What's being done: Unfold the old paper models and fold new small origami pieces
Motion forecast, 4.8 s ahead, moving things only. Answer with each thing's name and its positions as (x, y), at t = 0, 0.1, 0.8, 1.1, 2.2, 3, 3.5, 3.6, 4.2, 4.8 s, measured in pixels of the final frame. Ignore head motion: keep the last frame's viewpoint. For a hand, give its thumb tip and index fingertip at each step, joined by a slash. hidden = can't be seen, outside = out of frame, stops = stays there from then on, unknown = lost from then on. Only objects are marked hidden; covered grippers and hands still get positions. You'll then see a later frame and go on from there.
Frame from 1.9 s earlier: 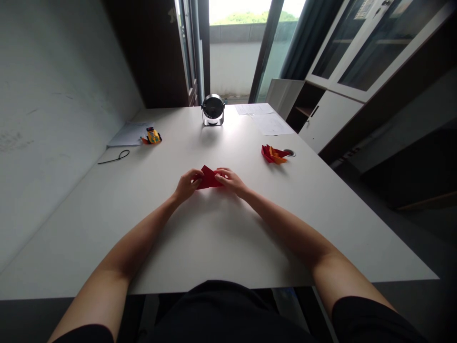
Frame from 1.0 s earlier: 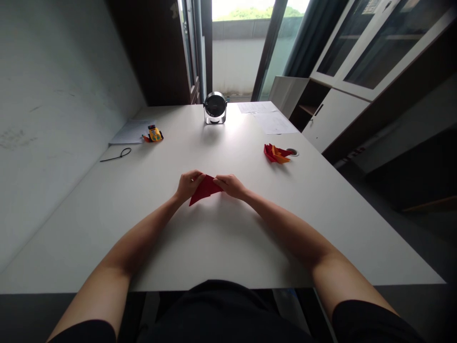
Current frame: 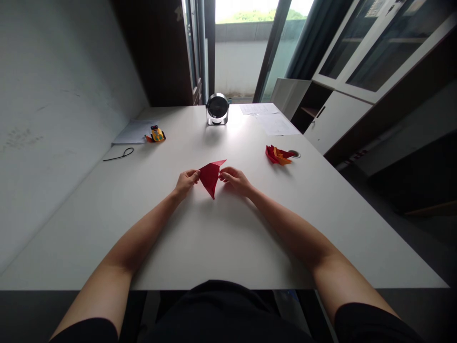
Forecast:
red origami paper: (211, 177) (211, 177) (215, 178) (215, 185) (212, 184) (212, 183) (212, 181) (213, 182) (214, 185) (216, 186)
left hand: (201, 171)/(202, 175) (201, 171)/(202, 175) (206, 174)/(207, 174) (212, 183)/(209, 165) (206, 185)/(213, 178) (211, 189)/(212, 175) (210, 187)/(211, 175) (209, 187)/(212, 177) (205, 185)/(208, 180) (207, 188)/(216, 179)
right hand: (223, 174)/(221, 174) (222, 175)/(220, 174) (219, 178)/(218, 178) (221, 178)/(219, 177) (220, 184)/(218, 180) (220, 183)/(214, 176) (219, 185)/(214, 183) (219, 184)/(215, 184) (220, 180)/(220, 180) (218, 181)/(222, 175)

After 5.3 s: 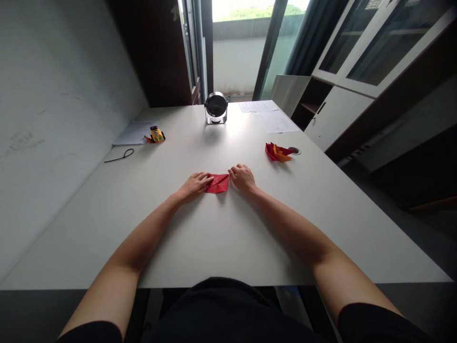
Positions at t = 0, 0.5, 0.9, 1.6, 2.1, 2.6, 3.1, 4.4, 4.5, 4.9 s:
right hand: (229, 171)/(230, 174) (222, 175)/(223, 175) (221, 173)/(220, 173) (218, 180)/(217, 181) (222, 181)/(219, 182) (222, 177)/(223, 176) (218, 180)/(223, 176) (220, 180)/(219, 177) stops

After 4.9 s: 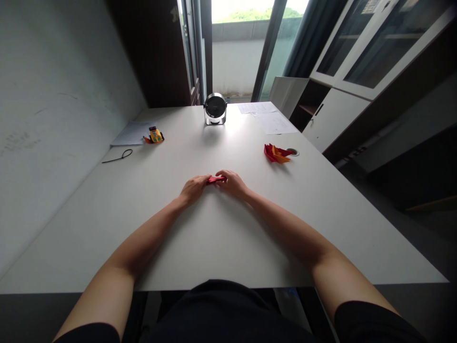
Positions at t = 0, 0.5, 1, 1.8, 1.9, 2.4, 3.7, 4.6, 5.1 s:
red origami paper: (216, 179) (217, 177) (215, 177) (216, 180) (217, 178) (210, 180) (211, 191) (208, 184) (213, 177)
left hand: (206, 183)/(214, 176) (208, 182)/(213, 174) (211, 181)/(214, 171) (209, 180)/(216, 174) (208, 180)/(216, 174) (207, 175)/(206, 171) (211, 180)/(211, 183) (205, 174)/(204, 174) (209, 179)/(208, 179)
right hand: (218, 182)/(216, 177) (218, 181)/(216, 171) (216, 180)/(216, 166) (220, 177)/(217, 174) (221, 175)/(218, 174) (216, 179)/(212, 180) (214, 182)/(214, 183) (215, 182)/(214, 182) (219, 175)/(219, 176)

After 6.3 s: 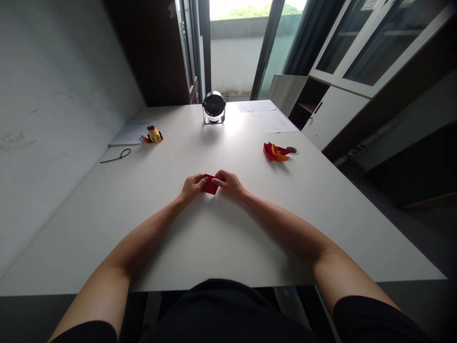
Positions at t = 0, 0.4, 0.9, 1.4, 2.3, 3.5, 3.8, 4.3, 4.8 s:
red origami paper: (210, 185) (209, 188) (216, 186) (216, 185) (214, 174) (213, 173) stops
right hand: (213, 180)/(216, 180) (211, 185)/(216, 186) (214, 179)/(218, 181) (214, 179)/(215, 183) (218, 175)/(218, 172) (215, 180)/(214, 180) (215, 179)/(213, 179) (219, 173)/(218, 173) (217, 174)/(219, 176)

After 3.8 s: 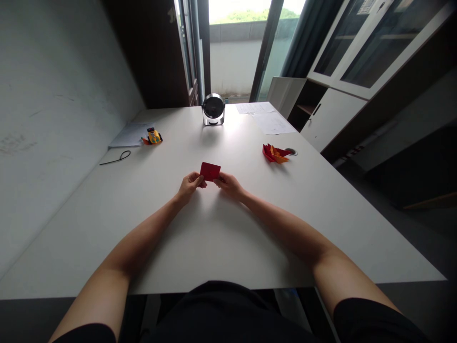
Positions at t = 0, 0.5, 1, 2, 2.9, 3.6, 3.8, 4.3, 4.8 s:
red origami paper: (210, 171) (209, 171) (209, 173) (213, 186) (209, 183) (209, 175) (208, 175) (210, 179) (210, 179)
left hand: (204, 176)/(203, 180) (207, 179)/(208, 181) (205, 177)/(203, 177) (212, 186)/(213, 191) (207, 179)/(207, 183) stops
right hand: (214, 181)/(213, 180) (218, 174)/(217, 175) (216, 176)/(219, 178) (214, 180)/(215, 184) (216, 176)/(222, 184) (211, 185)/(217, 191) (211, 185)/(219, 190) (214, 180)/(216, 186) (216, 178)/(214, 182)

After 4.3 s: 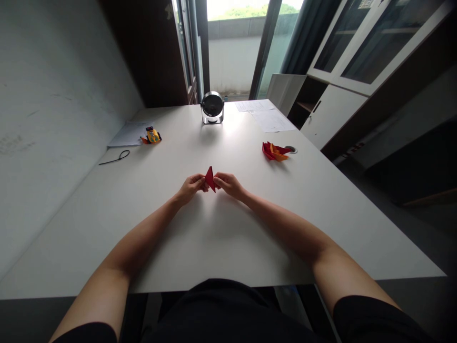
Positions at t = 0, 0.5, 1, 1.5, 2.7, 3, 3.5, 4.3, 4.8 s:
left hand: (206, 179)/(208, 181) (205, 178)/(206, 181) (205, 177)/(208, 181) (206, 178)/(205, 179) (210, 181)/(212, 183) (207, 178)/(207, 178) (207, 181)/(207, 180) (195, 170)/(193, 172) (199, 174)/(198, 174)
right hand: (214, 179)/(216, 185) (215, 177)/(214, 181) (214, 178)/(212, 177) (212, 181)/(211, 177) (214, 177)/(219, 186) (211, 183)/(211, 185) (212, 181)/(212, 183) stops

